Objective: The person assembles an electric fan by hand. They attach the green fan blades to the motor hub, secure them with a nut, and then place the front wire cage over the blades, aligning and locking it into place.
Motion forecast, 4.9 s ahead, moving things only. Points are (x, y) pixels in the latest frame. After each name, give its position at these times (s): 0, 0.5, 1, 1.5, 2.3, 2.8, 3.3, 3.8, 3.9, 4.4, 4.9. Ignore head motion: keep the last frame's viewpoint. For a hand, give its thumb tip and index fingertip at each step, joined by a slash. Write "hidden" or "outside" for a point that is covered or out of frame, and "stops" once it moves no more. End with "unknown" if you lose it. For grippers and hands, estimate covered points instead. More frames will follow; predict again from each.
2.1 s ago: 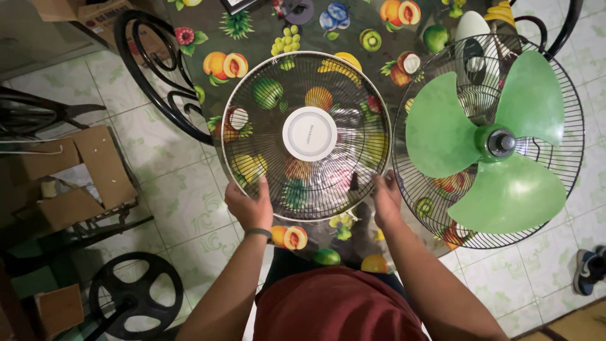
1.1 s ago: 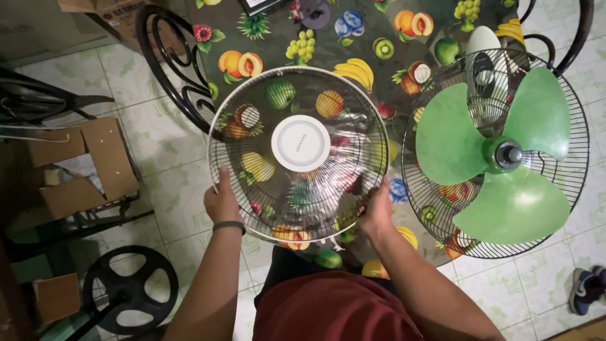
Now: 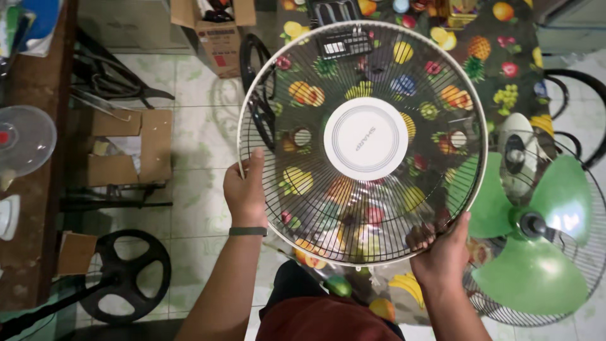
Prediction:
round wire front fan guard with white center cap: (365, 138) (464, 164) (550, 210) (588, 227) (567, 222) (563, 213) (559, 211) (542, 209) (533, 210) (524, 213) (521, 212)
left hand: (258, 153)/(255, 164) (344, 157)/(344, 160) (430, 177)/(413, 170) (481, 212)/(461, 200) (478, 219)/(453, 209) (470, 213)/(443, 200) (478, 219)/(447, 206) (459, 233)/(429, 224) (453, 237)/(423, 227) (445, 245)/(412, 234) (446, 243)/(414, 233)
right hand: (467, 211)/(441, 226) (573, 282)/(541, 264) outside outside outside outside outside outside outside outside outside

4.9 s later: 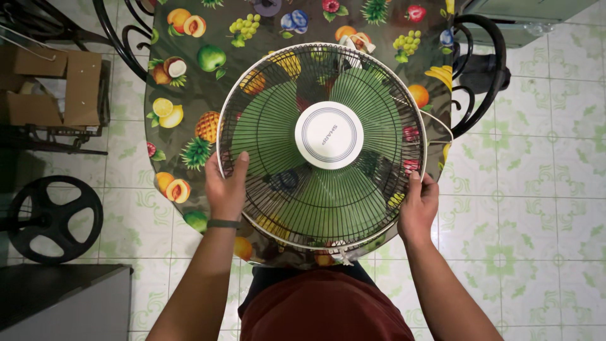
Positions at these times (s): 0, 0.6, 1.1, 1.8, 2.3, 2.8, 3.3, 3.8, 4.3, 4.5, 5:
round wire front fan guard with white center cap: (329, 135) (326, 139) (326, 139) (326, 143) (323, 146) (325, 143) (323, 145) (322, 143) (322, 140) stops
left hand: (245, 156)/(228, 150) (242, 161)/(224, 154) (240, 161)/(223, 154) (240, 165)/(223, 158) (237, 168)/(222, 161) (216, 175)/(222, 178) (215, 177)/(221, 179) (214, 176)/(220, 176) (216, 185)/(223, 186) (238, 208)/(215, 194) (299, 224)/(289, 190)
right hand: (416, 175)/(415, 173) (413, 178)/(415, 175) (412, 179)/(414, 175) (412, 183)/(414, 179) (409, 183)/(411, 179) (418, 185)/(408, 184) (416, 183)/(408, 182) (413, 184)/(404, 181) (412, 180)/(404, 179) (415, 182)/(407, 181) (404, 203)/(391, 192)

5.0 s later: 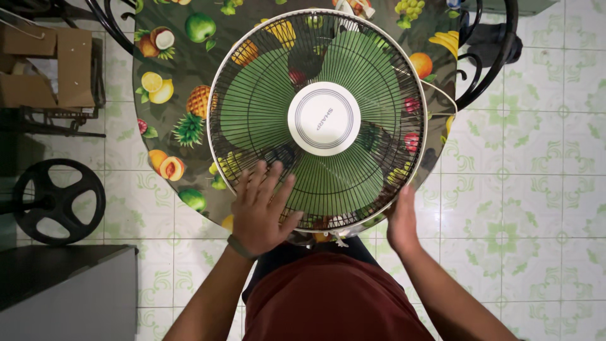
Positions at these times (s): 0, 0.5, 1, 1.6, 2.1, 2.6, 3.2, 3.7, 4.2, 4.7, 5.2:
round wire front fan guard with white center cap: (324, 118) (323, 119) (330, 120) (331, 115) (327, 123) (324, 124) (329, 124) (326, 129) (326, 130) (330, 132) (339, 138)
left hand: (301, 210)/(291, 175) (321, 217)/(324, 184) (326, 242)/(315, 199) (330, 235)/(320, 197) (330, 240)/(319, 193) (332, 236)/(319, 190) (332, 235)/(320, 186) (331, 232)/(323, 188) (328, 233)/(323, 188) (333, 239)/(324, 190) (325, 210)/(304, 167)
right hand: (408, 187)/(395, 176) (351, 245)/(346, 239) (339, 245)/(338, 243) (337, 238)/(338, 233) (339, 232)/(348, 203) (340, 190)/(345, 150) (320, 161)/(328, 108) (323, 160)/(329, 108) (325, 161)/(331, 109) (326, 163)/(333, 111) (352, 174)/(364, 131)

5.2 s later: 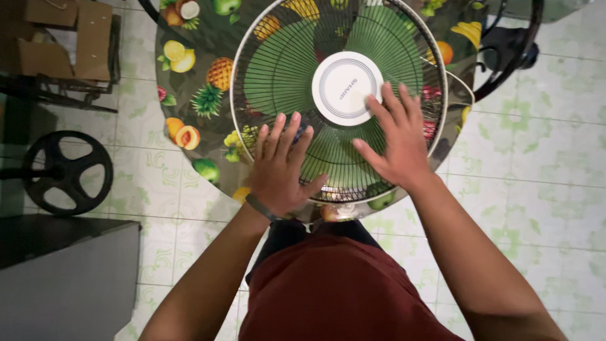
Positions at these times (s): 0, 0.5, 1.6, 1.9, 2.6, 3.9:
left hand: (327, 174)/(309, 128) (275, 154)/(259, 107) (254, 145)/(266, 115) (252, 138)/(266, 113) (250, 134)/(264, 112) (254, 131)/(265, 112)
right hand: (356, 142)/(371, 98) (392, 160)/(409, 112) (404, 165)/(406, 127) (405, 166)/(407, 128) (406, 170)/(409, 131) (398, 168)/(402, 131)

